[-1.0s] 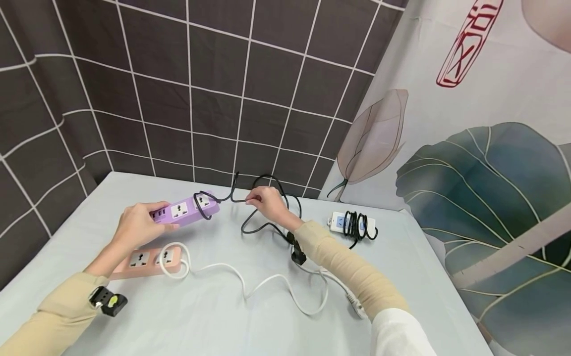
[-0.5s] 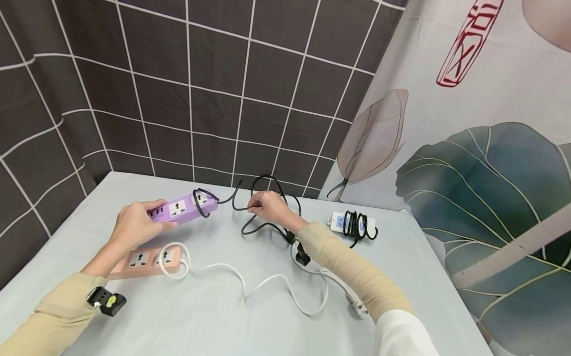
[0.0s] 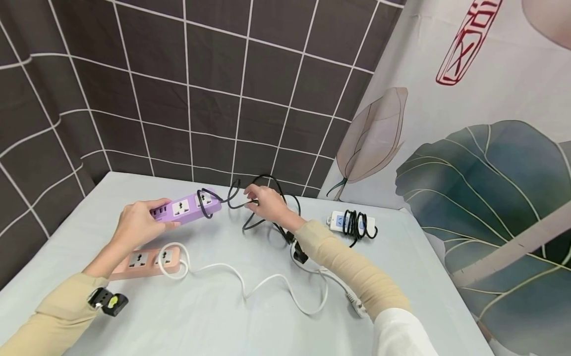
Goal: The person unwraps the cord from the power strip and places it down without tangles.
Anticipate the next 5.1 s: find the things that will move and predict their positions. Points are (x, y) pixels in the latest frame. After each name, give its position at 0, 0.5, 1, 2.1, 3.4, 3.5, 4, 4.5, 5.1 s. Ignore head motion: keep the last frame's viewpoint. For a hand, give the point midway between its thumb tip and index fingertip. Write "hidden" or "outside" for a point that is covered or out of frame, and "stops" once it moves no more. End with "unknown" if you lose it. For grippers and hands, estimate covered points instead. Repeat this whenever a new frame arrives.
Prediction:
purple power strip with black cord: (183, 208) (188, 210) (193, 211) (190, 214) (188, 206) (189, 207) (195, 210) (193, 215) (173, 216)
left hand: (175, 213) (181, 214) (185, 216) (185, 218) (182, 210) (183, 211) (189, 214) (187, 218) (165, 218)
right hand: (247, 200) (233, 203) (236, 200) (248, 193) (251, 204) (251, 202) (256, 192) (262, 183) (269, 183)

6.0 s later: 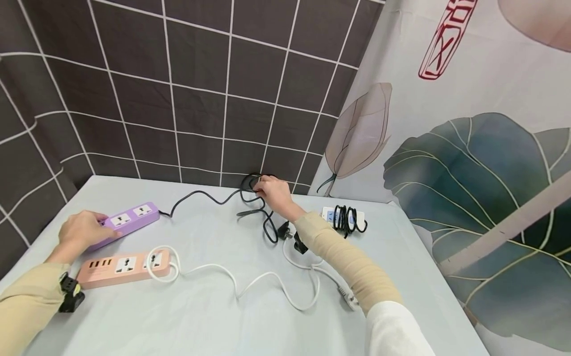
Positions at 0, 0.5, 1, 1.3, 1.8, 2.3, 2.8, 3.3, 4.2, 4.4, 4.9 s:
purple power strip with black cord: (120, 222) (109, 218) (103, 218) stops
left hand: (110, 226) (99, 227) (94, 230) (90, 230) (94, 226) (152, 191) (220, 192) (263, 200) (308, 208) (315, 206) (328, 208)
right hand: (258, 191) (255, 198) (252, 200) (253, 200) (263, 200) (285, 202) (309, 206) (337, 213) (359, 220) (363, 218) (369, 215)

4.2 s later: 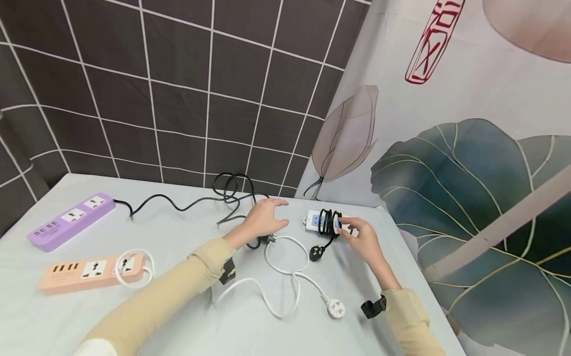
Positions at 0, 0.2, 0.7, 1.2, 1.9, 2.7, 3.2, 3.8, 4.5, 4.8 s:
white and blue power strip with black cord: (327, 222) (328, 222) (329, 221) (331, 221) (329, 222) (318, 219) (317, 220) (317, 219) (315, 215) (311, 210)
left hand: (291, 212) (298, 210) (312, 212) (319, 217) (318, 222) (307, 218) (309, 224) (308, 222) (304, 219) (301, 214)
right hand: (343, 225) (348, 222) (354, 220) (355, 220) (350, 220) (349, 224) (334, 246) (327, 245) (326, 242) (325, 234)

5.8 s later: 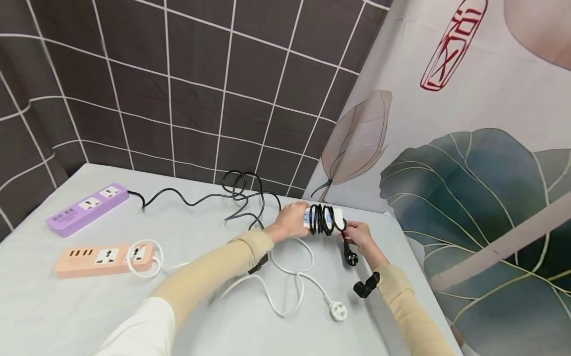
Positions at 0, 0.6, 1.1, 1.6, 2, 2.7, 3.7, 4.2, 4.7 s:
white and blue power strip with black cord: (320, 218) (321, 224) (319, 224) (313, 219) (312, 214) stops
right hand: (346, 226) (347, 217) (351, 214) (354, 217) (359, 224) (368, 238) (331, 240) (323, 247) (336, 234)

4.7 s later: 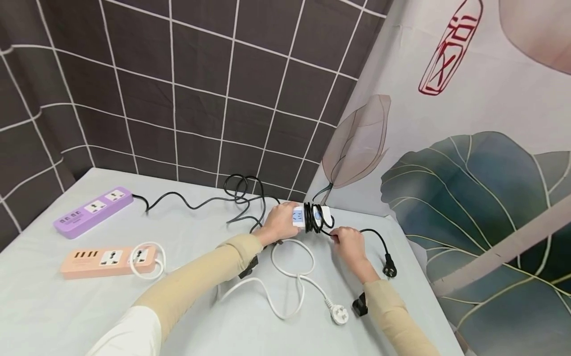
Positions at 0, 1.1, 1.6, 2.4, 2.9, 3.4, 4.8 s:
right hand: (337, 237) (347, 223) (350, 226) (341, 222) (334, 230) (340, 224) (354, 233)

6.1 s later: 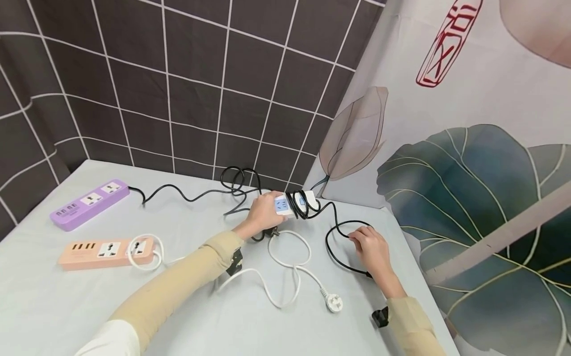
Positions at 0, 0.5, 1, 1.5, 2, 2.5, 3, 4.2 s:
white and blue power strip with black cord: (294, 203) (296, 207) (298, 211) (300, 215) (299, 216) (295, 212) (287, 208) (292, 209)
right hand: (356, 238) (350, 226) (347, 212) (347, 199) (356, 195) (369, 206) (381, 225) (367, 254)

